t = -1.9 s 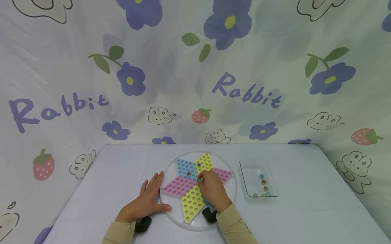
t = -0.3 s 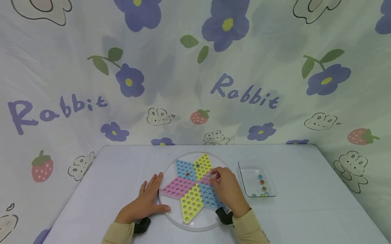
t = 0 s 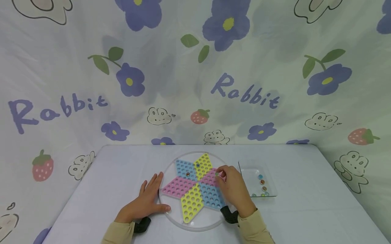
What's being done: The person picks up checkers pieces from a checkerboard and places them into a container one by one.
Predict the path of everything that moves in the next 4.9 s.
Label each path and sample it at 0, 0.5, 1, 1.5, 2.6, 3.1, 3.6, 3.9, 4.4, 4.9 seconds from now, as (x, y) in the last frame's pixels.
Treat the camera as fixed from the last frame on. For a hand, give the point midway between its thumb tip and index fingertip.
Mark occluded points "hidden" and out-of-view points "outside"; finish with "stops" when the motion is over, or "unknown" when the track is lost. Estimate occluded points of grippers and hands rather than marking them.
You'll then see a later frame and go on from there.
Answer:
green glass marble: (218, 174) (226, 173) (231, 172) (237, 171) (244, 171) hidden hidden hidden hidden hidden
right hand: (210, 177) (219, 175) (225, 174) (230, 172) (238, 172) (238, 174) (238, 172) (236, 169) (229, 169) (221, 170)

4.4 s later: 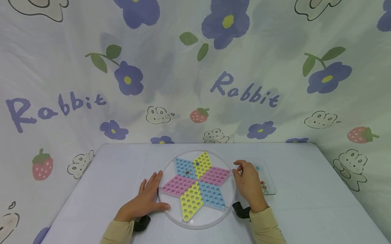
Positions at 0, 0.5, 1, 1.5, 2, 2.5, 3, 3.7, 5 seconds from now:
right hand: (228, 168) (220, 169) (208, 167) (199, 168) (190, 168) (181, 169) (178, 170) (179, 174) (181, 175)

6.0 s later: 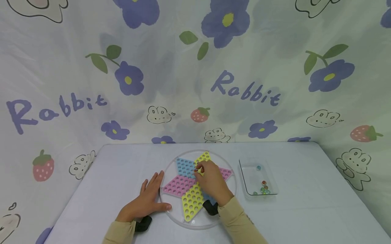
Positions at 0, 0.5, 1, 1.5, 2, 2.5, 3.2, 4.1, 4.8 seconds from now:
red glass marble: (196, 170) (202, 170) (208, 170) (216, 168) (223, 168) (229, 168) (237, 167) (243, 166) hidden
right hand: (188, 173) (195, 173) (202, 173) (210, 172) (217, 171) (223, 170) (231, 169) (237, 167) (239, 167)

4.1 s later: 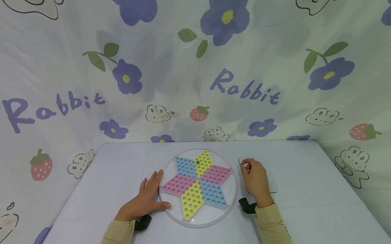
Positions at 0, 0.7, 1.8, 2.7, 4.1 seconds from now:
red glass marble: (243, 165) hidden (261, 175) stops
right hand: (237, 165) (238, 166) (223, 164) (207, 162) (191, 161)

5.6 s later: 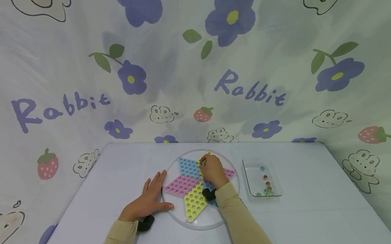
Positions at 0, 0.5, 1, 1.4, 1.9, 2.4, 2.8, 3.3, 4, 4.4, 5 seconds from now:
blue glass marble: (201, 163) (201, 163) (203, 164) (204, 165) (209, 165) (216, 166) (222, 167) (230, 168) (240, 170) (246, 173) hidden
right hand: (193, 165) (193, 165) (195, 166) (196, 167) (201, 168) (208, 169) (215, 170) (223, 170) (233, 173) (239, 175) unknown

